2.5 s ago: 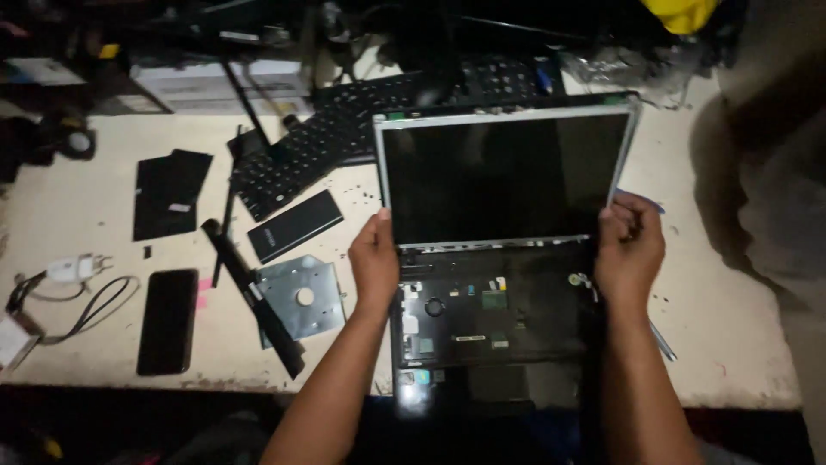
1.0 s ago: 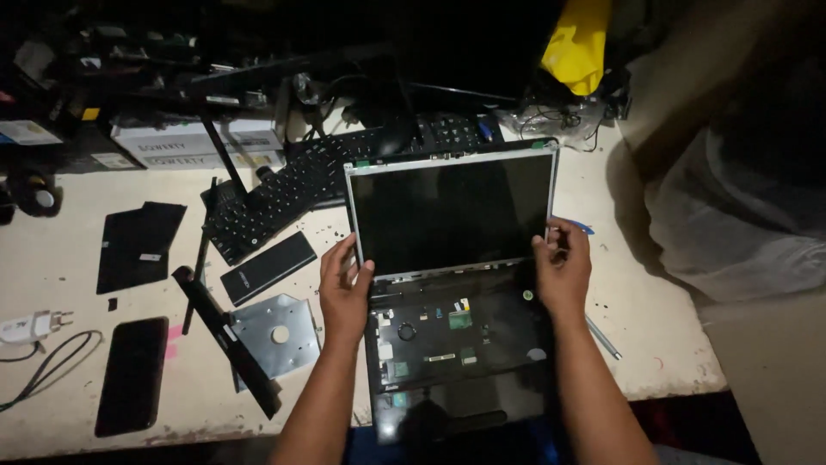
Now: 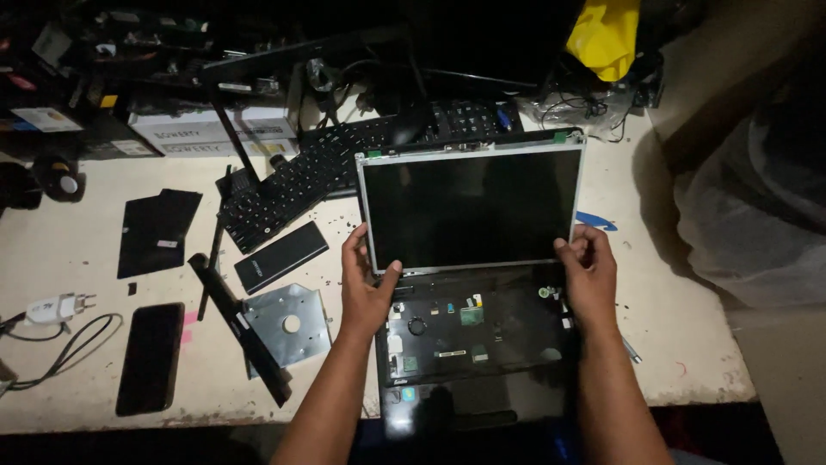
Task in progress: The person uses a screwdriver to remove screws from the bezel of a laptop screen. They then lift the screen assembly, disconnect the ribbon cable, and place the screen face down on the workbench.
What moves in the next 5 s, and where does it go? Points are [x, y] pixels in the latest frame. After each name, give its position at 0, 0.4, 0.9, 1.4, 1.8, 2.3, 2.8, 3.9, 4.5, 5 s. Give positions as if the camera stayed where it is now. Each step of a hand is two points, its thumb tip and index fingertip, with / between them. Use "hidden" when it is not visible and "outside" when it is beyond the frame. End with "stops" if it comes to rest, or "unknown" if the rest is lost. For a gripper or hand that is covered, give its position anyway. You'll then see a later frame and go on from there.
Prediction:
laptop LCD screen panel: [471, 208] [476, 212] [485, 213] stops
left hand: [398, 263]/[365, 225] [354, 255]/[360, 228] [358, 269]/[364, 255] [364, 272]/[367, 264] [362, 271]/[367, 266] [363, 274]/[367, 274] [366, 272]/[365, 265] [370, 269]/[364, 265] [378, 266]/[364, 259] [365, 270]/[366, 263]

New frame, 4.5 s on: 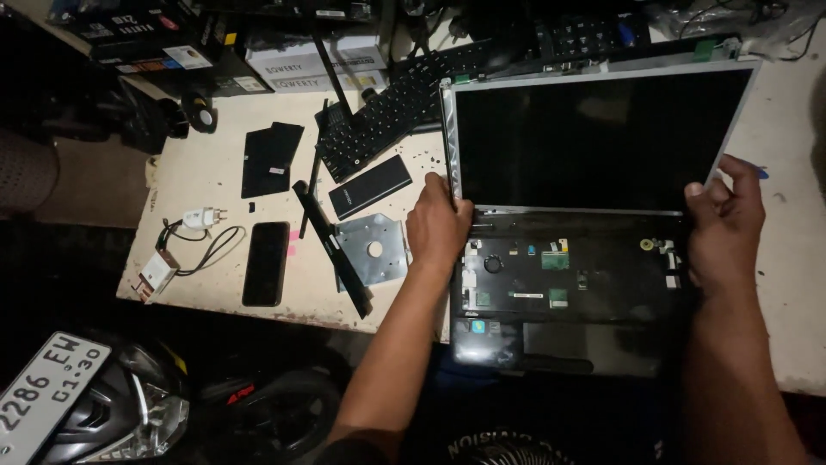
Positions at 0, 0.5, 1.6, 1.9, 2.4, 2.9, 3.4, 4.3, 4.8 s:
gray precision screwdriver: hidden hidden [758, 318] [758, 318] [758, 318] [719, 268] [681, 237] [471, 215] [470, 214]
right hand: [691, 186]/[711, 159] [689, 185]/[710, 158] [689, 181]/[712, 154] [689, 182]/[714, 158] [730, 183]/[742, 166] [717, 279]/[724, 262] [691, 256]/[689, 242] [477, 229]/[468, 210] [477, 225]/[469, 209]

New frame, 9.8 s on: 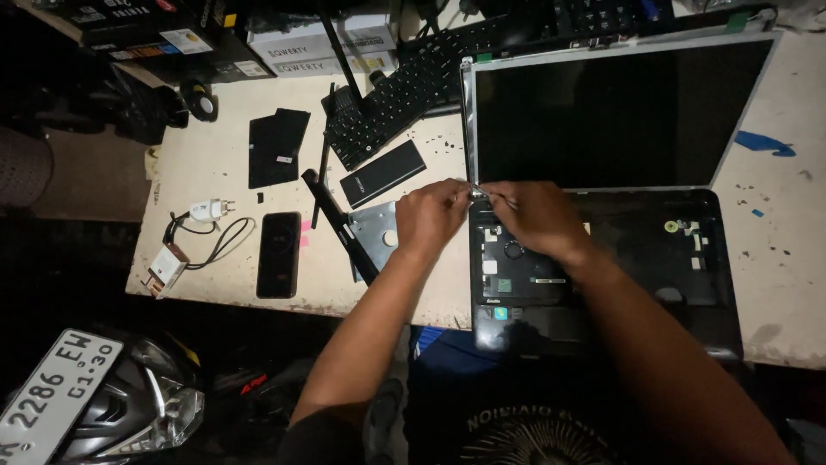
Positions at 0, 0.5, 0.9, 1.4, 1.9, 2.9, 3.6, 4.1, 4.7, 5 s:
gray precision screwdriver: [497, 198] [508, 199] stops

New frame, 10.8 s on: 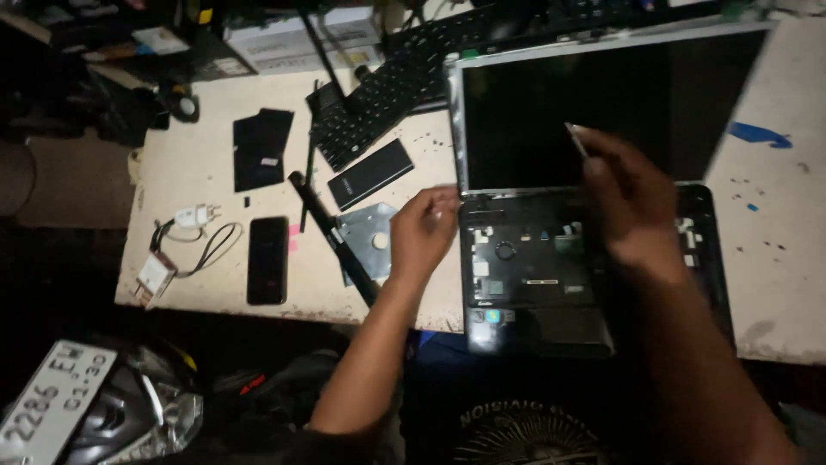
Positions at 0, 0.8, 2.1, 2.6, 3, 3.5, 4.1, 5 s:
laptop LCD screen panel: [600, 115] [600, 115] [568, 130] [570, 159] [587, 235] [584, 248] [577, 254] [577, 255]
gray precision screwdriver: [580, 146] outside hidden outside stops
left hand: [452, 208]/[458, 194] [493, 282]/[498, 272] [504, 372]/[523, 326] [507, 362]/[519, 329] [495, 347]/[487, 322] [489, 313]/[446, 292] [501, 323]/[482, 273] [455, 282]/[459, 271]
right hand: [594, 165]/[582, 137] outside [635, 86]/[643, 53] [652, 133]/[658, 123] [659, 289]/[641, 270] [618, 310]/[609, 302] [690, 263]/[726, 233] [686, 288]/[714, 255]

